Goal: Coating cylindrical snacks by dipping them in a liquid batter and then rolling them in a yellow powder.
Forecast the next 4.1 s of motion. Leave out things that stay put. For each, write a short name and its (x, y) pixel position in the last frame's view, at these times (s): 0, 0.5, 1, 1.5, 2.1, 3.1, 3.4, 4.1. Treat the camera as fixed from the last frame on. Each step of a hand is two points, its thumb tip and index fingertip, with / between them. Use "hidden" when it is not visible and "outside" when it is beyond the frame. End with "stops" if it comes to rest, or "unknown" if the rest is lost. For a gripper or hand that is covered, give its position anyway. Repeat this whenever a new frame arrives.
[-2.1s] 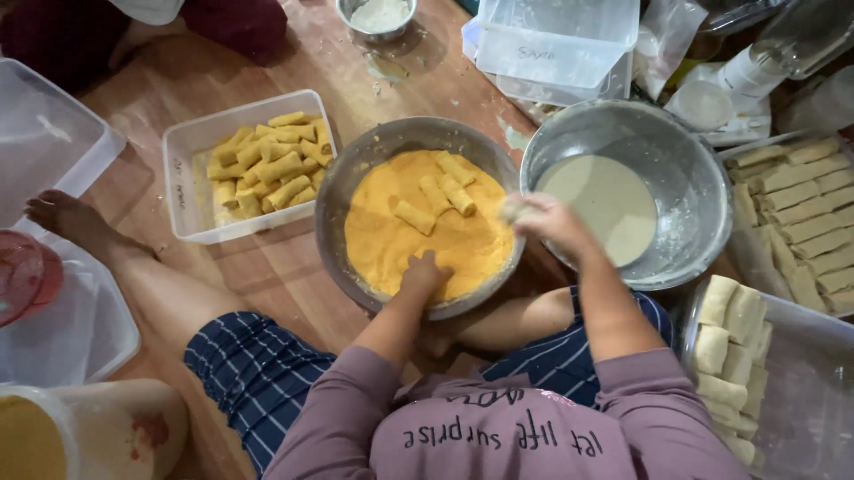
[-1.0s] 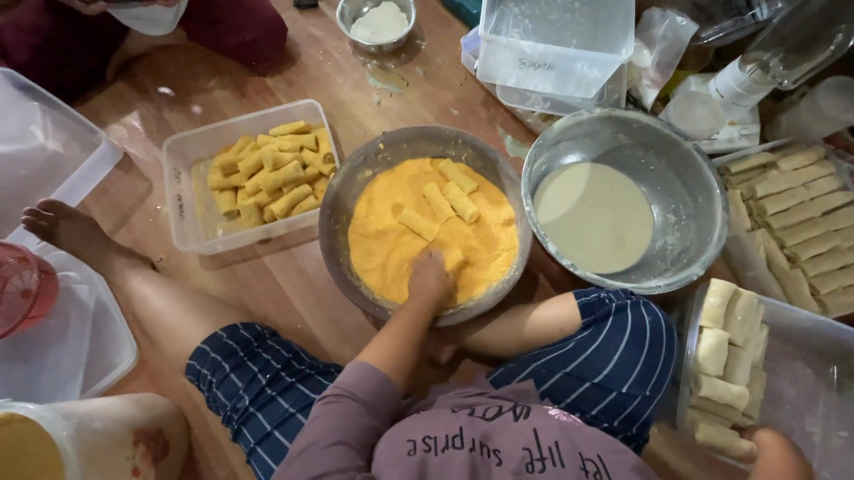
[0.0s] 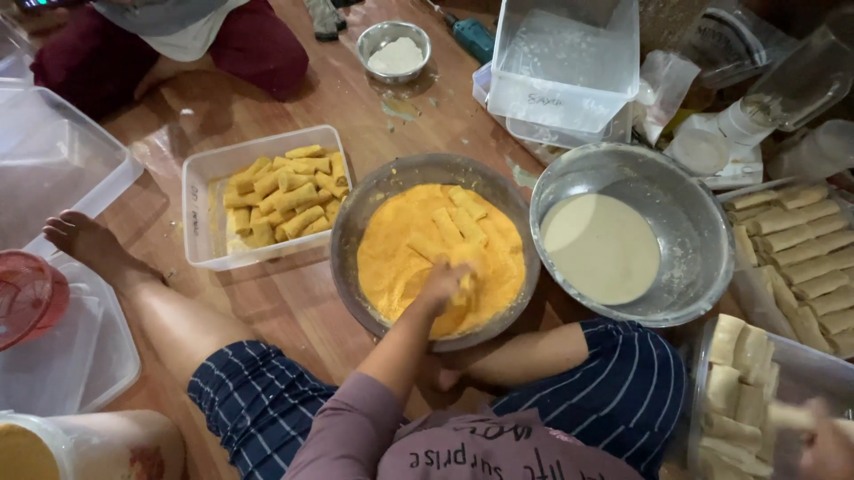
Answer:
cylindrical snack roll: (466, 257) (465, 220) stops
cylindrical snack roll: (793, 416) (613, 238) (619, 226) (622, 219) (472, 288) (469, 286) (458, 282) (413, 212)
cylindrical snack roll: hidden hidden hidden hidden hidden (726, 468) (819, 428) (601, 269)
left hand: (467, 268)/(459, 267) (469, 278)/(468, 262) (482, 296)/(479, 275) (480, 300)/(463, 280) (481, 292)/(471, 279) (450, 271)/(425, 271) (471, 282)/(460, 260) (431, 252)/(412, 228)
right hand: (838, 395)/(829, 400) (615, 236)/(622, 234) (614, 213)/(613, 217) (614, 215)/(626, 198) (513, 264)/(511, 259) outside/(728, 460) (786, 418)/(809, 430) (602, 267)/(608, 263)

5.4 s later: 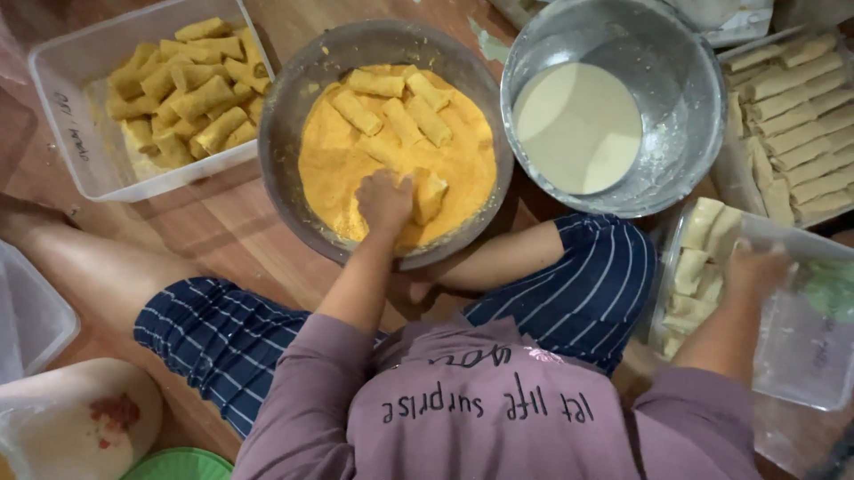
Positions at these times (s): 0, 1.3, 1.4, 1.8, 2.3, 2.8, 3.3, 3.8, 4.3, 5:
cylindrical snack roll: (428, 197) (369, 114) stops
cylindrical snack roll: hidden (732, 243) (743, 243) (705, 155) (571, 132) (585, 103) (434, 190) (424, 204) (425, 190) (427, 190)
cylindrical snack roll: hidden hidden hidden hidden hidden hidden hidden hidden (711, 263) (733, 182)
left hand: (409, 179)/(390, 177) (386, 176)/(376, 160) (385, 177)/(375, 161) (398, 179)/(385, 168) (424, 194)/(414, 179) (439, 216)/(408, 190) (437, 209)/(417, 193) (431, 196)/(410, 189) (432, 183)/(420, 187) (435, 195)/(436, 183)
right hand: (746, 244)/(775, 244) (740, 233)/(729, 241) (754, 234)/(745, 236) (725, 156)/(731, 150) (576, 127)/(580, 125) (582, 83)/(573, 92) (497, 151)/(488, 146) (715, 260)/(708, 247) (707, 264)/(709, 279) (741, 180)/(738, 173)

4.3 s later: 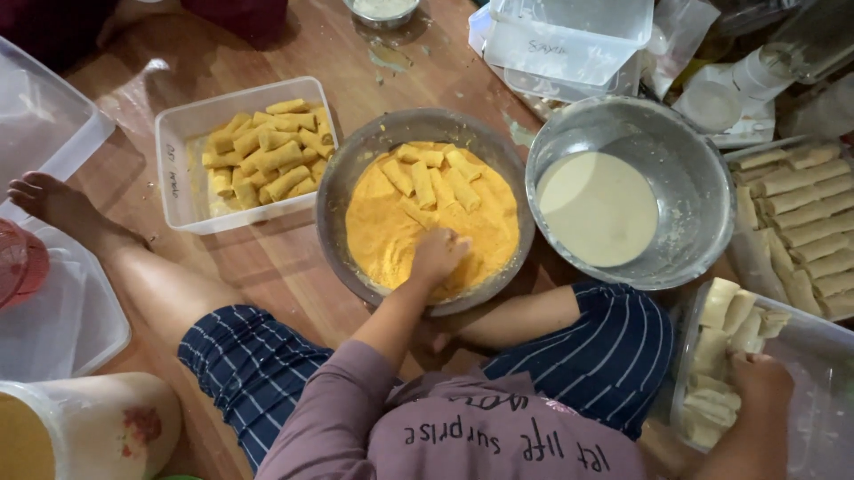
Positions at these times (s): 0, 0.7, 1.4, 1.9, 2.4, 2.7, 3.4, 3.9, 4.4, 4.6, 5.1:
cylindrical snack roll: (456, 249) (458, 250) (406, 190) (397, 194) stops
cylindrical snack roll: (742, 355) (755, 272) (587, 217) (617, 182) (457, 251) (440, 247) (448, 257) (441, 282) (437, 166) stops
cylindrical snack roll: hidden hidden hidden hidden hidden hidden (735, 356) (630, 204) (596, 212) (611, 199) (474, 250)
left hand: (464, 243)/(453, 246) (466, 254)/(467, 244) (427, 214)/(390, 196) (449, 270)/(430, 249) (463, 271)/(448, 246) (431, 221)/(417, 224) (439, 240)/(419, 236) (455, 277)/(441, 261) (449, 216)/(439, 204) (468, 272)/(459, 243) (471, 235)/(453, 247)
right hand: (736, 354)/(740, 371) (760, 270)/(757, 263) (587, 199)/(598, 196) (602, 187)/(627, 175) (584, 215)/(582, 205) (735, 339)/(762, 350) (718, 364)/(720, 366) (615, 205)/(625, 208) (606, 192)/(600, 197) (628, 178)/(611, 180) (495, 223)/(492, 218)

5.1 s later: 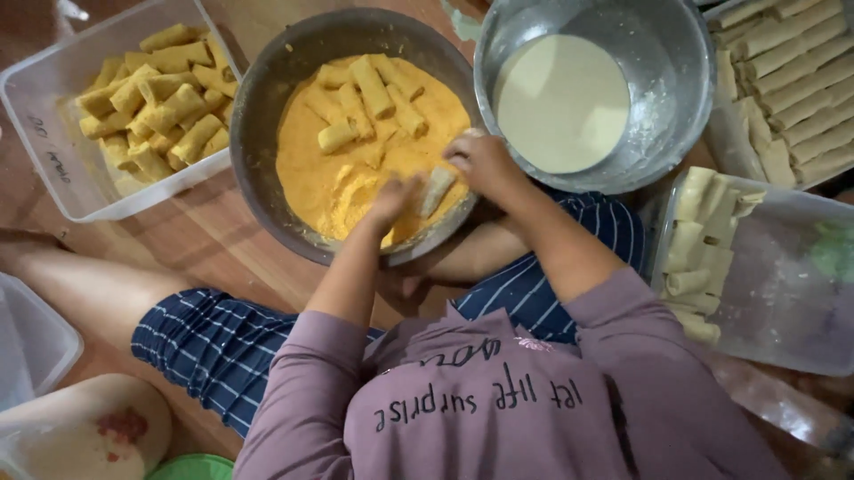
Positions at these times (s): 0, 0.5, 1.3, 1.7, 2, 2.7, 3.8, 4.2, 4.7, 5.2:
cylindrical snack roll: (435, 191) (425, 198) (412, 190) (375, 140) (378, 154) stops
cylindrical snack roll: hidden hidden (768, 198) (604, 107) (550, 117) (429, 202) (421, 225) (409, 97) (410, 81) (410, 81)
cylindrical snack roll: hidden hidden hidden hidden hidden hidden (723, 223) (774, 215) (548, 109) (579, 97)
left hand: (427, 178)/(411, 193) (405, 179)/(382, 173) (421, 201)/(408, 190) (373, 173)/(382, 154) (410, 205)/(409, 202) (412, 186)/(395, 196) (429, 214)/(414, 206) (380, 161)/(373, 149) (392, 205)/(375, 213) (418, 213)/(393, 197)
right hand: (450, 162)/(445, 157) (736, 219)/(752, 222) (782, 197)/(789, 196) (592, 105)/(607, 91) (549, 122)/(558, 106) (446, 189)/(433, 176) (712, 224)/(725, 223) (810, 206)/(797, 203) (548, 110)/(554, 105) (594, 70)/(574, 75)

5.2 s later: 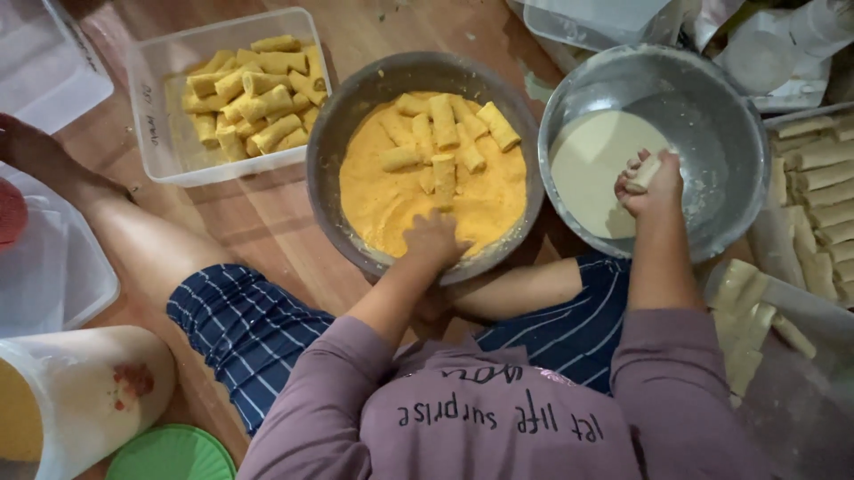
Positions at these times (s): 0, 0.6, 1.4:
cylindrical snack roll: (646, 172) (463, 224) (453, 239)
left hand: (470, 244)/(448, 224) (464, 239)/(454, 217) (453, 234)/(436, 221)
right hand: (666, 151)/(645, 152) (558, 183)/(557, 174) (740, 338)/(741, 347)

